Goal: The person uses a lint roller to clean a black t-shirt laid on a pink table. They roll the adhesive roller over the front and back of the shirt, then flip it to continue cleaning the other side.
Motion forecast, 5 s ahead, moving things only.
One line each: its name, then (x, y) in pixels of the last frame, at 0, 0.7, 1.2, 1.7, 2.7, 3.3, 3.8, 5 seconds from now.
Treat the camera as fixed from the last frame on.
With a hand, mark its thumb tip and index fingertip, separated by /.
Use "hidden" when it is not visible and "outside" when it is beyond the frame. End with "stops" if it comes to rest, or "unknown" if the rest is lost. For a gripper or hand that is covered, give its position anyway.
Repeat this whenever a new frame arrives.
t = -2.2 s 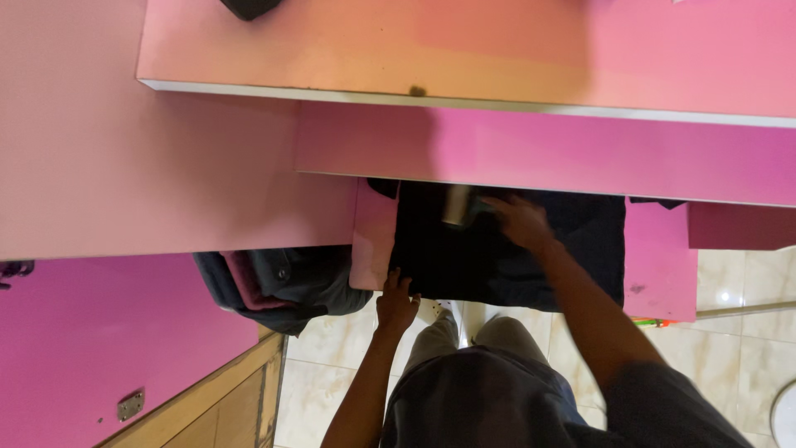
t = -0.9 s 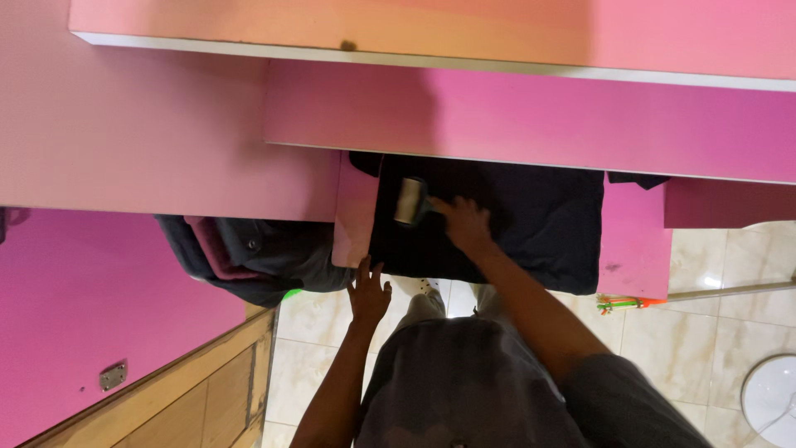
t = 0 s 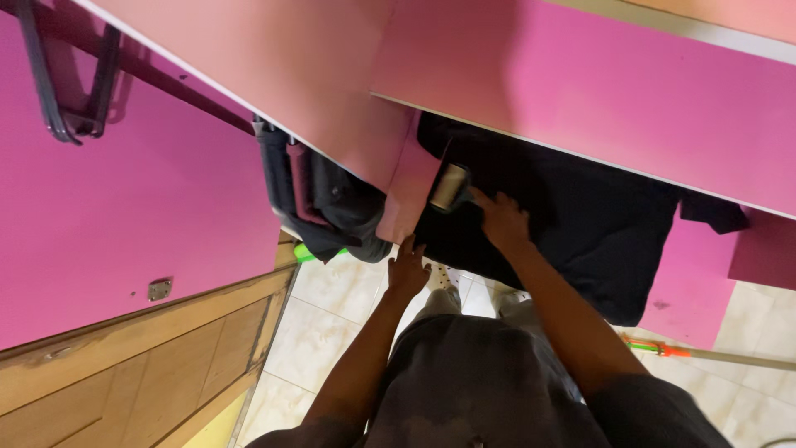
lint roller with teal handle: (455, 189) (470, 205) (537, 247) (440, 217) (532, 256) (576, 213) (596, 263) (583, 249)
left hand: (429, 268)/(421, 244) (426, 268)/(420, 243) (425, 268)/(422, 243) (415, 274)/(412, 255) (436, 252)/(435, 228) (522, 268)/(516, 238) (569, 279)/(562, 287) (583, 268)/(555, 267)
right hand: (489, 221)/(475, 189) (504, 231)/(491, 204) (572, 273)/(554, 242) (478, 241)/(458, 211) (567, 286)/(551, 254) (589, 253)/(591, 222) (590, 302)/(602, 268) (622, 305)/(630, 274)

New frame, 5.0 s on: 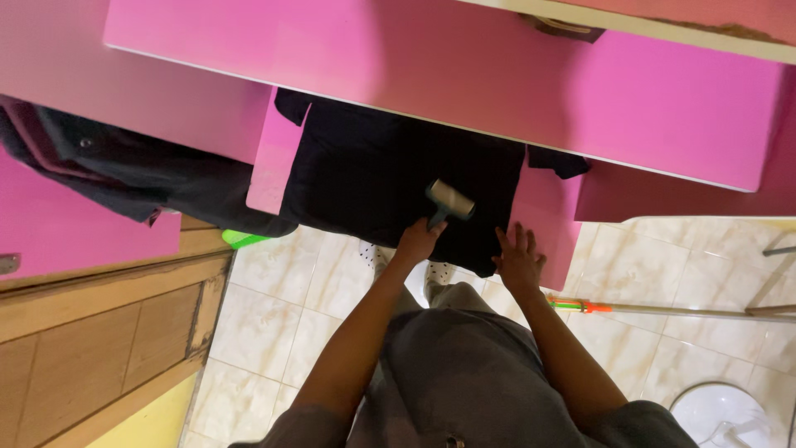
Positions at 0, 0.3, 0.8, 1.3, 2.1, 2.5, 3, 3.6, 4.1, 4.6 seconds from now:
lint roller with teal handle: (448, 204) (415, 253) (446, 203) (402, 240) (395, 254) (475, 196) (490, 179) (495, 176) (456, 231) (501, 193)
left hand: (443, 222)/(426, 225) (410, 273)/(401, 280) (442, 223)/(428, 230) (396, 264)/(390, 269) (385, 272)/(383, 280) (473, 211)/(453, 211) (492, 193)/(473, 200) (492, 192)/(475, 197) (451, 248)/(434, 250) (496, 213)/(478, 217)
right hand: (493, 260)/(499, 229) (493, 260)/(499, 227) (495, 260)/(502, 228) (497, 263)/(504, 230) (500, 263)/(509, 230) (500, 264)/(510, 232) (501, 266)/(510, 234) (499, 266)/(522, 231) (511, 257)/(520, 230) (512, 253)/(517, 232)

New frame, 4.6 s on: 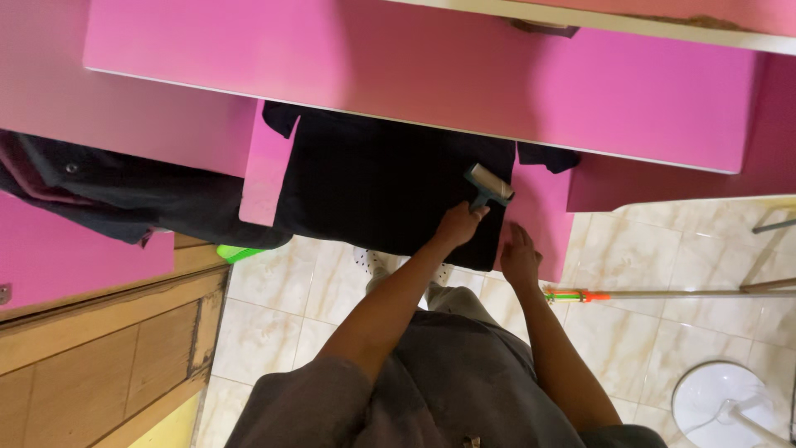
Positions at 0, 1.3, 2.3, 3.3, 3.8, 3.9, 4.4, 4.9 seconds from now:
lint roller with teal handle: (489, 188) (327, 122) (460, 175) (428, 211) (432, 183) (430, 216) (437, 169) (435, 147)
left hand: (486, 208)/(468, 213) (308, 233)/(301, 208) (325, 184)/(320, 150) (309, 202)/(309, 171) (299, 203)/(305, 172) (299, 202)/(305, 172) (299, 204)/(301, 174) (299, 210)/(301, 179)
right hand: (505, 246)/(509, 225) (336, 131)/(346, 126) (463, 197)/(476, 189) (419, 237)/(443, 218) (427, 207)/(450, 189) (426, 229)/(448, 212) (430, 193)/(454, 176) (429, 173)/(452, 156)

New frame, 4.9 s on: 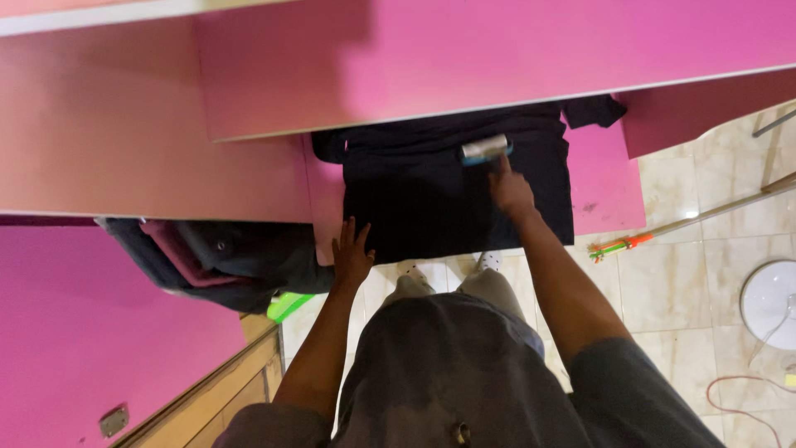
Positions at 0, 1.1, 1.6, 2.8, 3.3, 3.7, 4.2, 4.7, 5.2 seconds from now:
lint roller with teal handle: (486, 152) (430, 208) (407, 254) (417, 256) (449, 242) (526, 188) (520, 183) (520, 183) (510, 183)
black t-shirt: (456, 184) (456, 184) (456, 184) (456, 184) (456, 184) (456, 184) (456, 184) (466, 198) (455, 180)
left hand: (373, 252)/(367, 223) (391, 244)/(381, 231) (390, 229)/(406, 226) (427, 283)/(399, 226) (456, 256)/(428, 219) (471, 243)/(452, 219) (482, 240)/(461, 219) (481, 242)/(460, 221) (462, 241)/(444, 222)
right hand: (490, 178)/(505, 154) (450, 242)/(449, 208) (443, 283)/(429, 256) (452, 285)/(445, 274) (490, 271)/(478, 257) (543, 208)/(551, 198) (576, 219)/(588, 229) (580, 240)/(586, 248) (532, 218)/(537, 188)

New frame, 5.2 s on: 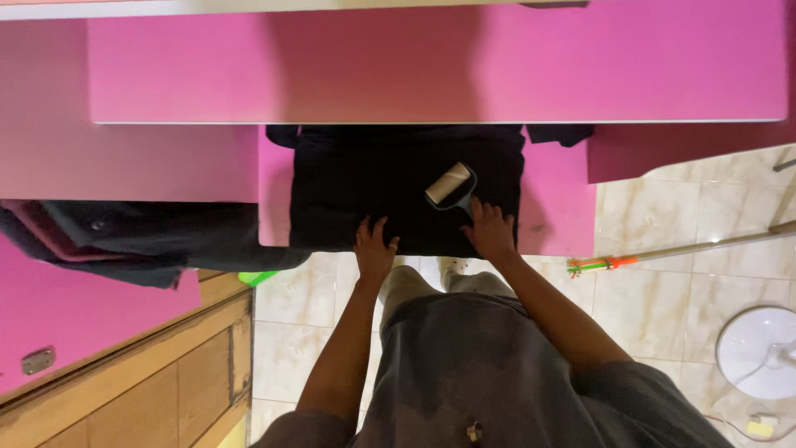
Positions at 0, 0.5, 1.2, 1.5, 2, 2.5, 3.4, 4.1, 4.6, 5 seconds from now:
lint roller with teal handle: (451, 188) (353, 188) (467, 202) (315, 160) (456, 216) (373, 142) (412, 168) (416, 202) (428, 198) (461, 147)
left hand: (395, 239)/(379, 217) (296, 229)/(298, 206) (288, 228)/(298, 208) (291, 226)/(294, 218) (289, 224)/(289, 217) (290, 226)/(290, 216) (292, 227)/(289, 214) (295, 227)/(292, 213) (299, 226)/(293, 214) (314, 227)/(305, 212)
right hand: (467, 227)/(478, 198) (371, 211)/(371, 187) (487, 219)/(487, 198) (342, 181)/(330, 154) (477, 236)/(466, 211) (386, 177)/(387, 150) (408, 196)/(421, 177) (416, 216)/(424, 200) (433, 213)/(440, 192) (447, 191)/(470, 162)

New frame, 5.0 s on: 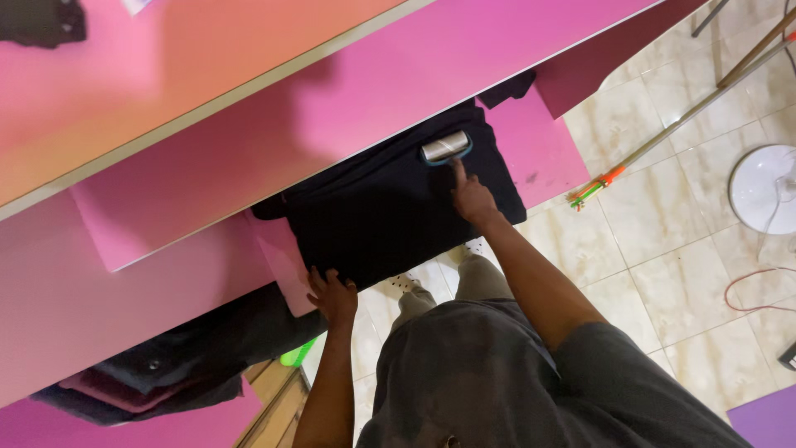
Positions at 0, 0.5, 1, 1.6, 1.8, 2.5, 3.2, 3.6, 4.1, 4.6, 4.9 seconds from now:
lint roller with teal handle: (448, 151) (469, 141) (481, 159) (482, 145) (461, 159) (354, 228) (385, 225) (333, 220) (348, 228) (421, 234) (432, 228)
left hand: (351, 282)/(337, 271) (400, 265)/(383, 246) (399, 262)/(378, 245) (402, 270)/(375, 247) (375, 281)/(352, 260) (343, 292)/(336, 278) (341, 294)/(337, 287) (342, 295)/(336, 287) (341, 295)/(336, 287) (341, 282)/(333, 272) (351, 224)/(343, 198)
right hand: (454, 194)/(462, 160) (483, 184)/(483, 150) (493, 194)/(492, 163) (495, 174)/(494, 144) (475, 193)/(473, 162) (386, 232)/(362, 223) (412, 234)/(390, 222) (369, 240)/(346, 218) (370, 261)/(357, 226) (425, 275)/(426, 238) (438, 272)/(440, 235)

